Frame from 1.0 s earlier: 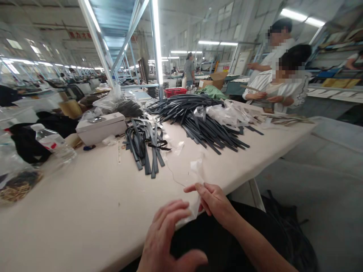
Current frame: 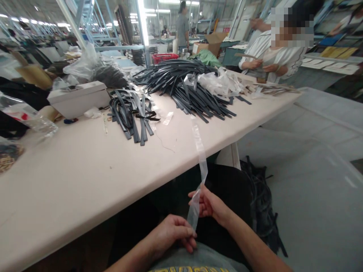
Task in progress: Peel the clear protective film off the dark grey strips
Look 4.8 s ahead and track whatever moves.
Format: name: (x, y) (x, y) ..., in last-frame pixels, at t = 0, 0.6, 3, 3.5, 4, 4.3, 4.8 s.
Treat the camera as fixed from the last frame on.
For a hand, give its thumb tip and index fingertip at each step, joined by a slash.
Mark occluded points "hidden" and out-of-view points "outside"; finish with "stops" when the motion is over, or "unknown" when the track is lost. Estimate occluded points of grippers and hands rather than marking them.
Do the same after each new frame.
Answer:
clear plastic film sleeve: (202, 172) (186, 177) hidden (161, 170) (180, 200) (169, 199) (164, 195)
dark grey strip: hidden hidden (138, 132) (177, 186) (190, 213) (189, 200) (192, 215)
left hand: (195, 233)/(195, 238) (182, 223)/(183, 232) unknown
right hand: (199, 183)/(190, 197) (179, 205)/(182, 208) (148, 140)/(148, 146) unknown

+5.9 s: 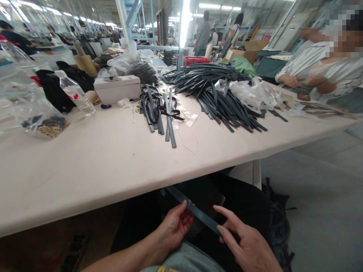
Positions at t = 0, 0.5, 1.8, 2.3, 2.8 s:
clear plastic film sleeve: (181, 199) (189, 203) hidden hidden (222, 207)
dark grey strip: (204, 219) (199, 213) hidden hidden (220, 216)
right hand: (212, 221)/(207, 206) (207, 214)/(201, 202) unknown

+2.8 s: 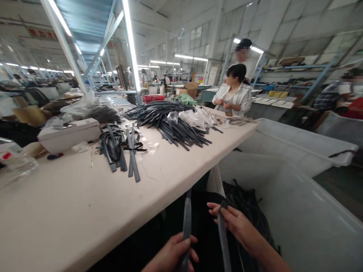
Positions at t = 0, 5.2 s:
left hand: (190, 237)/(194, 241) (164, 201)/(163, 204)

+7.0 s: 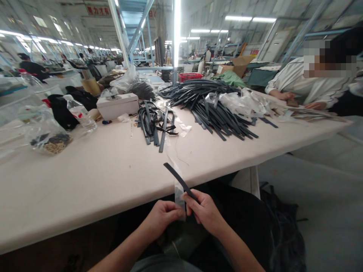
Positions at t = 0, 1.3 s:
clear plastic film sleeve: (178, 185) (180, 174)
left hand: (185, 213)/(186, 219) (190, 191)/(192, 194)

